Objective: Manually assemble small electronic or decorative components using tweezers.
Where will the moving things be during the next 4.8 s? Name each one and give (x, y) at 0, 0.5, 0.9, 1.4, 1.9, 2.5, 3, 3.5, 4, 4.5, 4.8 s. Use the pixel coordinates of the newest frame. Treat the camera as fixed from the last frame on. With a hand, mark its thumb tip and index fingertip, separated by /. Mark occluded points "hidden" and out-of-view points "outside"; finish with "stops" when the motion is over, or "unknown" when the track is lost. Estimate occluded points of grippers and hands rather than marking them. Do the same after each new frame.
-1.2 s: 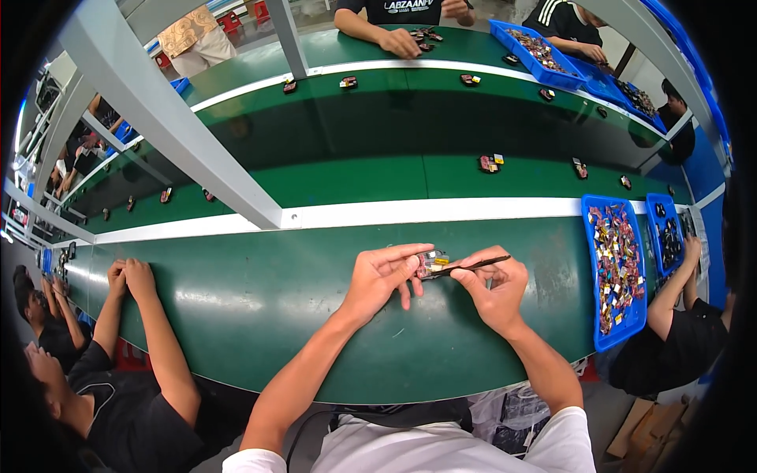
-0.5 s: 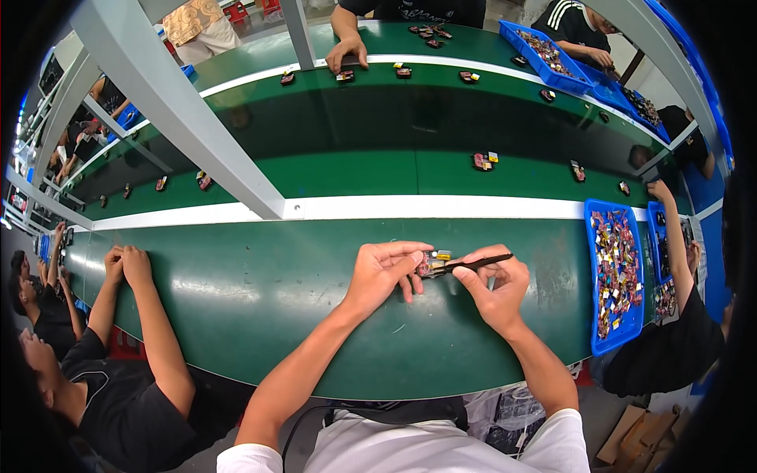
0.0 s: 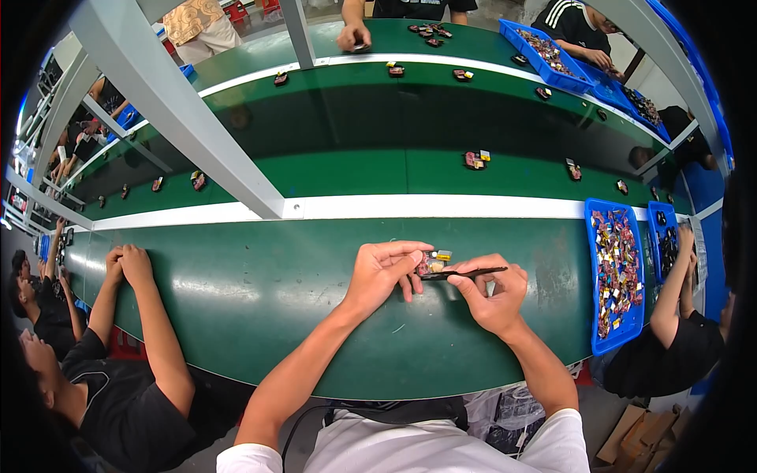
black tweezers: (466, 273) (469, 279) (461, 291) (452, 296) (452, 297) (473, 252) (485, 256) (485, 255) (485, 251) stops
small black module with red circuit board and yellow battery: (432, 263) (435, 261) (435, 263) (433, 265) (440, 268) (386, 160) (374, 164) stops
small black module with red circuit board and yellow battery: (475, 160) (475, 160) (475, 160) (475, 160) (475, 160) (475, 160) (475, 160) (475, 160) (475, 160) (475, 160) (439, 161)
left hand: (420, 254)/(431, 249) (428, 271)/(433, 247) (426, 272)/(432, 251) (425, 263)/(428, 255) (423, 265)/(427, 255) (378, 159)/(372, 158) (455, 263)/(457, 256) (455, 262)/(455, 257) (442, 253)/(444, 253) (400, 179)/(401, 176) (387, 147)/(386, 148)
right hand: (453, 276)/(463, 270) (451, 279)/(458, 275) (445, 284)/(450, 287) (443, 289)/(442, 290) (440, 290)/(441, 289) (461, 252)/(468, 246) (475, 257)/(485, 254) (478, 258)/(487, 251) (478, 254)/(486, 247) stops

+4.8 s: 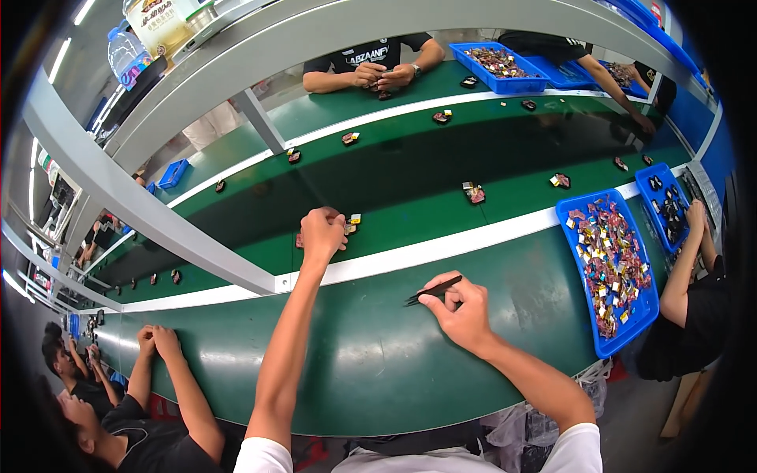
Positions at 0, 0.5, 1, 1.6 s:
small black module with red circuit board and yellow battery: (349, 225) (347, 243) (381, 304) (386, 306)
left hand: (339, 215)/(339, 215) (346, 236)/(342, 240) (393, 296)/(395, 299) (400, 299)/(402, 298)

